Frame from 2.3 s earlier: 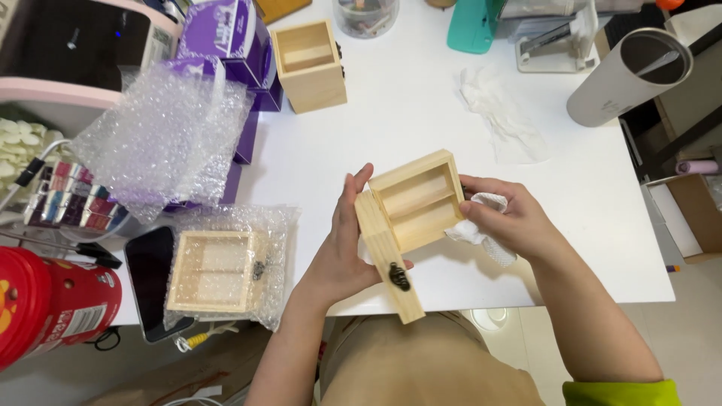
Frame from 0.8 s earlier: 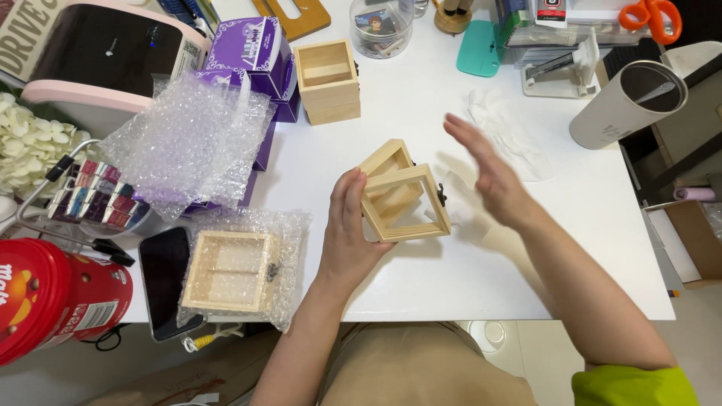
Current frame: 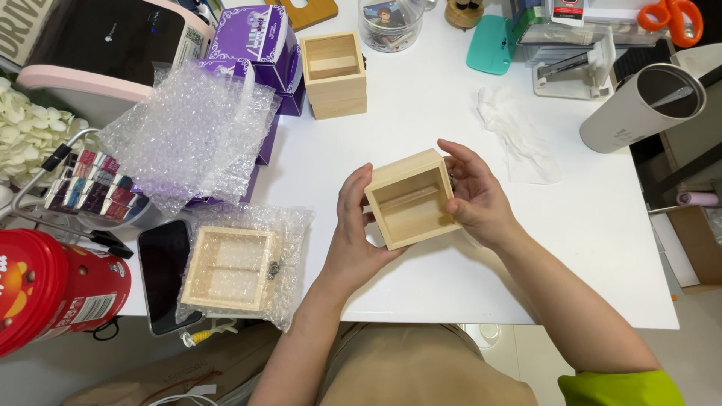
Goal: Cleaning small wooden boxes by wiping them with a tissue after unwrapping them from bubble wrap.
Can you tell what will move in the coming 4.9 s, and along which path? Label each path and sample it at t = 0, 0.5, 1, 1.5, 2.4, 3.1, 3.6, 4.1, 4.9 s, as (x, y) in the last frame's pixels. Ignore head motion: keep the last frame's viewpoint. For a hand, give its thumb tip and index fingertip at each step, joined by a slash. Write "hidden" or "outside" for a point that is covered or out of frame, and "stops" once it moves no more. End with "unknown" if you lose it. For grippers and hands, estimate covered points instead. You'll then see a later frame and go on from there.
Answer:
small wooden box with clear lid: (413, 201) (408, 198) (408, 198) (409, 197) (413, 200) (410, 206) (419, 217) (411, 219) (411, 218)
folded white tissue: (434, 216) (434, 216) (434, 216) (434, 216) (434, 216) (487, 165) (442, 197) (424, 209) (420, 211)
left hand: (417, 241)/(369, 169) (415, 243)/(357, 167) (417, 243)/(360, 172) (417, 242)/(361, 170) (418, 247)/(367, 169) (418, 252)/(374, 174) (421, 260)/(386, 188) stops
right hand: (446, 209)/(443, 143) (447, 190)/(444, 160) (444, 183)/(442, 179) (444, 182)/(445, 179) (449, 194)/(447, 159) (500, 179)/(498, 152) (453, 198)/(435, 172) (436, 225)/(414, 211) (435, 237)/(405, 213)

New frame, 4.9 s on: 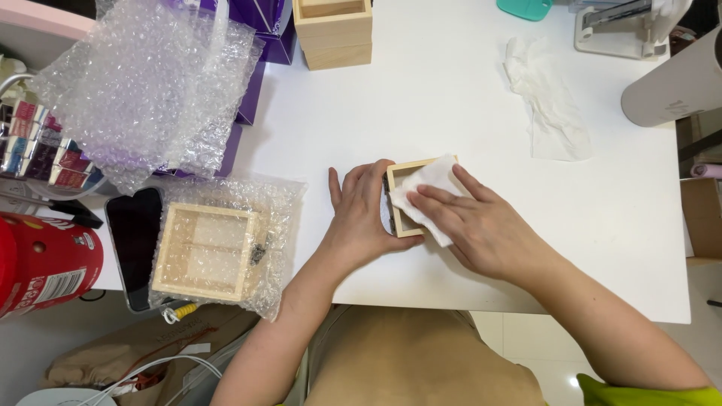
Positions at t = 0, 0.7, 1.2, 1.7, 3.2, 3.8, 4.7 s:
small wooden box with clear lid: (417, 198) (423, 199) (439, 205) (442, 207) (500, 134) (521, 114) (467, 138)
folded white tissue: (429, 194) (450, 195) (572, 192) (503, 159) (498, 210) (498, 210) hidden
clear bubble wrap pouch: (138, 90) (138, 90) (138, 90) (138, 90) (143, 84) (377, 213) (400, 224)
left hand: (422, 244)/(392, 165) (426, 246)/(393, 167) (427, 252)/(406, 168) (433, 247)/(401, 176) (199, 133)/(196, 107) (409, 240)/(417, 206) (392, 199)/(403, 177)
right hand: (444, 224)/(411, 195) (465, 228)/(448, 190) (594, 194)/(583, 159) (537, 184)/(495, 153) (485, 204)/(566, 114) (494, 181)/(592, 105) (473, 188)/(496, 114)

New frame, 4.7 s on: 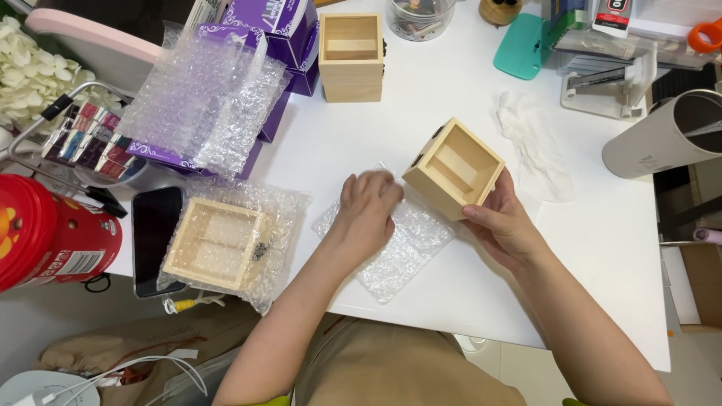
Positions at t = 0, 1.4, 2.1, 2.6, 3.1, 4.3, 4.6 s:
small wooden box with clear lid: (455, 169) (465, 163) (454, 179) (449, 187) (442, 216) (442, 200) (437, 215)
clear bubble wrap pouch: (389, 242) (398, 276) (419, 263) (406, 252) (404, 282) (389, 247) (392, 249)
left hand: (385, 221)/(397, 201) (415, 229)/(417, 229) (418, 230)/(420, 217) (405, 199)/(401, 192) (401, 196)/(387, 200) (407, 209)/(382, 194) (410, 199)/(389, 196)
right hand: (456, 212)/(483, 151) (487, 202)/(485, 145) (486, 200)/(486, 160) (470, 218)/(477, 158) (470, 228)/(460, 179) (469, 220)/(461, 177) (462, 233)/(451, 183)

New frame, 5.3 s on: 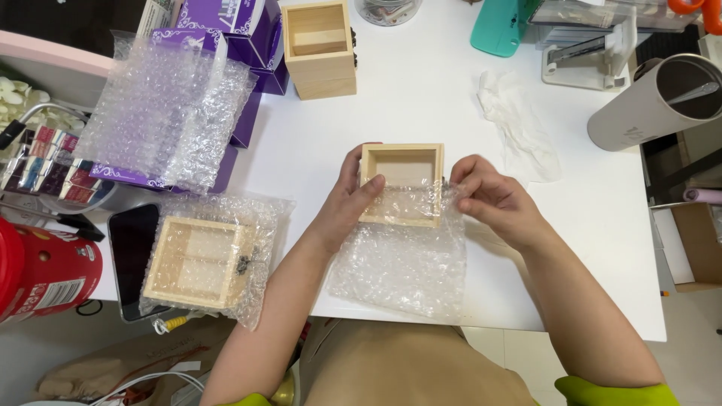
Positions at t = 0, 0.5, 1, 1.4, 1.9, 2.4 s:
small wooden box with clear lid: (402, 185) (425, 206) (430, 230) (431, 216) (401, 190) (413, 207)
clear bubble wrap pouch: (400, 254) (432, 237) (432, 231) (441, 214) (405, 192) (410, 205)
left hand: (385, 175)/(378, 144) (394, 175)/(397, 169) (398, 185)/(381, 207) (416, 238)/(372, 230) (400, 217)/(350, 161) (396, 215)/(382, 198)
right hand: (457, 207)/(458, 204) (475, 169)/(471, 180) (480, 163)/(480, 174) (511, 191)/(508, 199) (478, 181)/(476, 188) (444, 190)/(452, 193)

